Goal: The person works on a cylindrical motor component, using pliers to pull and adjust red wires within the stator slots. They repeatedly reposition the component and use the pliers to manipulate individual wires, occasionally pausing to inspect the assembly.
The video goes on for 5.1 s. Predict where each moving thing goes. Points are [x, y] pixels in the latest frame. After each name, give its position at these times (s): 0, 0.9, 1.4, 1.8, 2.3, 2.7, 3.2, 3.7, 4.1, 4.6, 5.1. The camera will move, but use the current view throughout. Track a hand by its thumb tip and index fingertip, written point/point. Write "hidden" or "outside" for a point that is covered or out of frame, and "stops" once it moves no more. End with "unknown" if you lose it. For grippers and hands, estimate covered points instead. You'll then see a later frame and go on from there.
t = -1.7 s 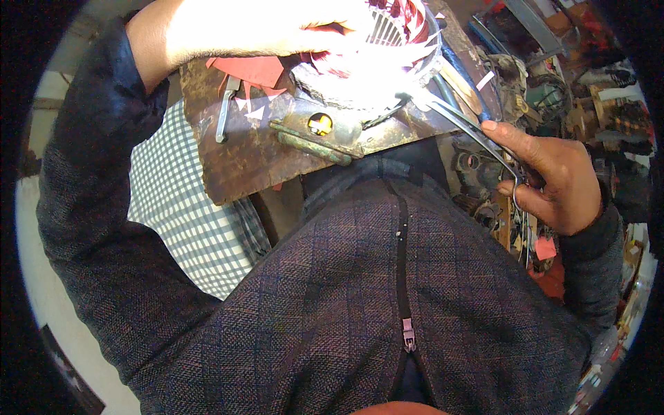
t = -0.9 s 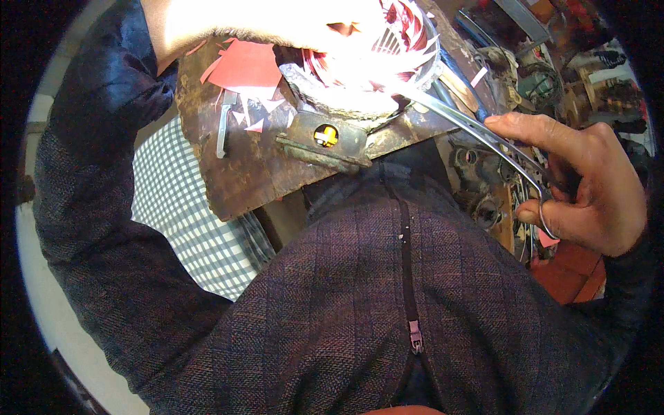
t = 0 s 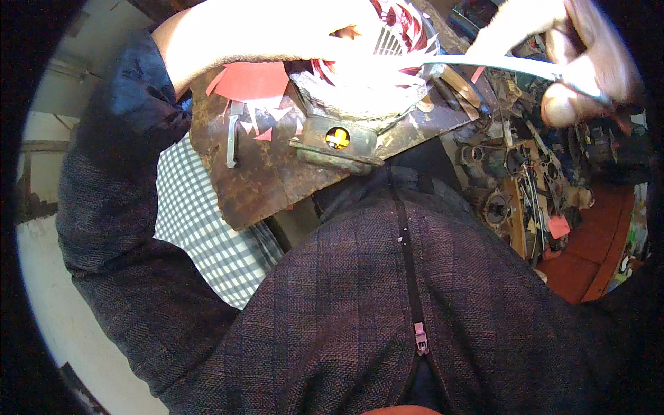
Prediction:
long steel scissors: [482, 61] [452, 33] [495, 75] [398, 195] [373, 184] [367, 178] [359, 170] [353, 164] [442, 56] [438, 54] [433, 46]
left hand: [364, 58]/[352, 56] [370, 55]/[345, 53] [240, 37]/[244, 27] [329, 108]/[339, 65] [337, 113]/[352, 78] [340, 114]/[354, 77] [363, 114]/[362, 73] [350, 108]/[358, 67] [361, 71]/[358, 55] [373, 77]/[373, 62] [339, 73]/[336, 60]
right hand: [577, 133]/[534, 77] [584, 122]/[544, 79] [572, 150]/[545, 108] [468, 155]/[449, 105] [419, 122]/[392, 93] [416, 125]/[389, 96] [413, 108]/[393, 89] [429, 111]/[416, 77] [511, 73]/[501, 41] [517, 58]/[500, 30] [489, 22]/[483, 2]

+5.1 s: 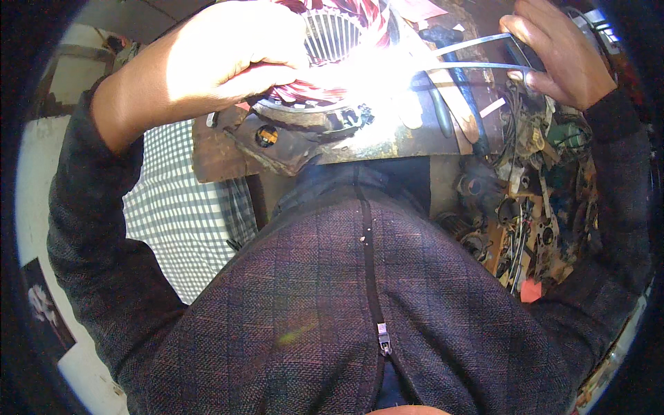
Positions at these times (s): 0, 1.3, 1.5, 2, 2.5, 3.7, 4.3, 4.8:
long steel scissors: [427, 60] [425, 76] [432, 80] [443, 71] [469, 57] [414, 65] [262, 164] [248, 145]
motor stator with red windings: [324, 64] [323, 75] [322, 76] [309, 68] stops
left hand: [279, 74]/[287, 58] [298, 74]/[304, 66] [300, 74]/[306, 67] [299, 62]/[299, 62] [302, 62]/[290, 61] [205, 55]/[198, 31] [315, 109]/[321, 68] [340, 132]/[342, 80]
right hand: [512, 53]/[507, 25] [536, 116]/[523, 78] [538, 138]/[528, 102] [563, 143]/[545, 90] [573, 140]/[554, 82] [440, 154]/[447, 92] [373, 137]/[342, 97] [377, 124]/[354, 79]

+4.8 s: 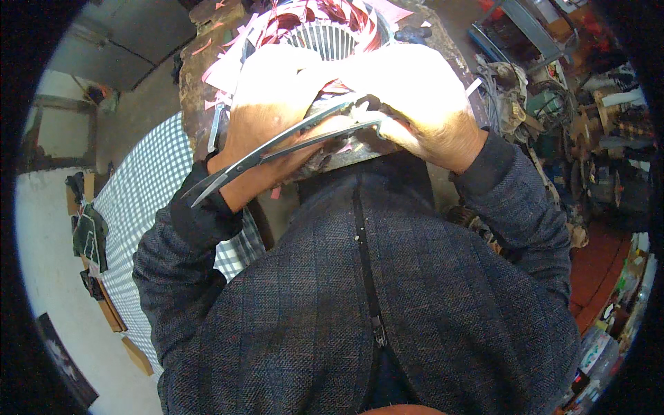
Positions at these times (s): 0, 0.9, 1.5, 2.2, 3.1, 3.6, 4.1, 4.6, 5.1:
long steel scissors: [268, 150] [508, 74] [452, 7] outside [463, 17] [473, 40] [476, 90] [448, 98] [440, 105]
motor stator with red windings: [320, 64] [320, 64] [323, 68] [320, 61] [337, 64] [338, 65] [333, 79] stops
left hand: [354, 124]/[349, 77] [248, 144]/[179, 106] [325, 160]/[252, 112] [330, 163]/[246, 115] [287, 131]/[245, 54] [280, 142]/[243, 69] [304, 133]/[324, 74] [319, 113]/[325, 95] [306, 94]/[315, 82]
right hand: [383, 115]/[360, 76] [458, 102]/[468, 80] [405, 26]/[399, 14] outside [441, 26]/[417, 17] [441, 55]/[428, 35] [434, 137]/[437, 111] [427, 157]/[437, 121] [438, 171]/[448, 126]

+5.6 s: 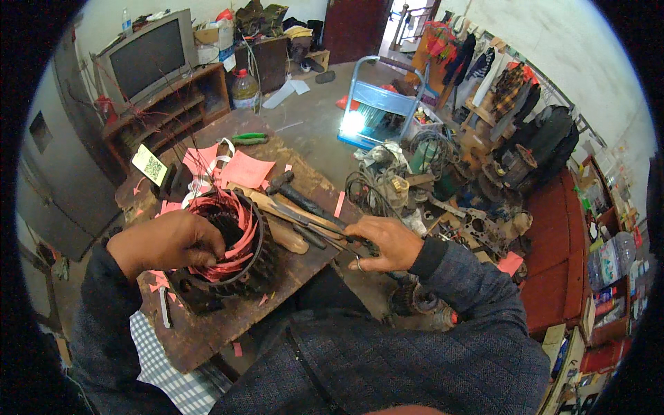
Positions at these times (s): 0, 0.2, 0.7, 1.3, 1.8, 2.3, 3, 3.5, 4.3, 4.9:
long steel scissors: [311, 225] [311, 228] [335, 218] [322, 224] [308, 220] [308, 213] [300, 217] [296, 221] [303, 234] [294, 242]
left hand: [210, 266]/[217, 259] [208, 265]/[215, 257] [217, 249]/[209, 242] [222, 243]/[217, 238] [217, 258]/[213, 251] [216, 259]/[217, 257] [221, 262]/[221, 258] [222, 264]/[224, 261] [222, 261]/[225, 259] [218, 256]/[217, 254]
right hand: [356, 267]/[346, 231] [360, 268]/[348, 233] [378, 254]/[360, 222] [386, 228]/[358, 204] [383, 210]/[356, 188] [383, 200]/[351, 179] [369, 193]/[338, 177] [349, 200]/[334, 187] [369, 231]/[343, 213] [361, 247]/[340, 227]

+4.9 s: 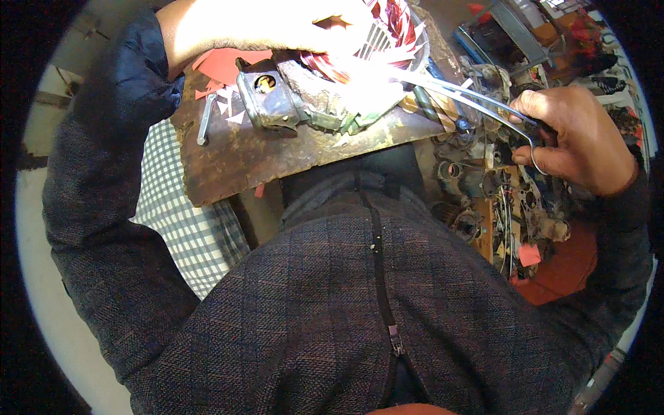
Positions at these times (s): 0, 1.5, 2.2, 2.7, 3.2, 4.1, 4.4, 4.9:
long steel scissors: [451, 91] [452, 35] [349, 181] [342, 168] [347, 167] [307, 122] [293, 105] [531, 57]
left hand: [354, 51]/[342, 53] [366, 46]/[337, 42] [195, 104]/[196, 86] [348, 109]/[362, 61] [350, 119]/[359, 76] [366, 114]/[370, 74] [351, 111]/[358, 66] [240, 59]/[199, 27]
right hand: [524, 146]/[524, 112] [574, 136]/[560, 105] [442, 151]/[428, 99] [404, 129]/[386, 84] [397, 116]/[387, 93] [398, 110]/[388, 70] [387, 104]/[381, 57] [499, 77]/[493, 60]

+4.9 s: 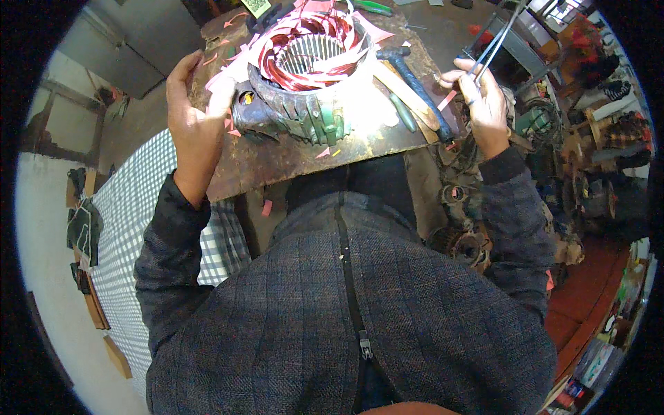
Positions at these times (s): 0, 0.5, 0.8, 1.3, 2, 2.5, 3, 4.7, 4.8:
long steel scissors: [493, 50] [399, 13] [392, 7] [420, 45] [412, 123] [394, 109] [401, 105] [380, 125] [382, 124]
motor stator with red windings: [309, 73] [314, 73] [313, 72] [299, 86] [289, 93] [289, 93] [288, 94] [276, 90] [276, 90]
left hand: [225, 79]/[198, 55] [248, 86]/[233, 74] [245, 81]/[232, 70] [220, 52]/[226, 49] [257, 99]/[267, 88] [271, 94]/[279, 92] [269, 97]/[275, 95] [267, 86]/[272, 91] [268, 86]/[273, 90]
right hand: [461, 75]/[457, 62] [385, 20]/[359, 24] [370, 14]/[343, 15] [378, 68]/[376, 56] [472, 161]/[464, 117] [489, 122]/[460, 84] [485, 111]/[462, 79] [451, 184]/[461, 155] [451, 186]/[461, 155]

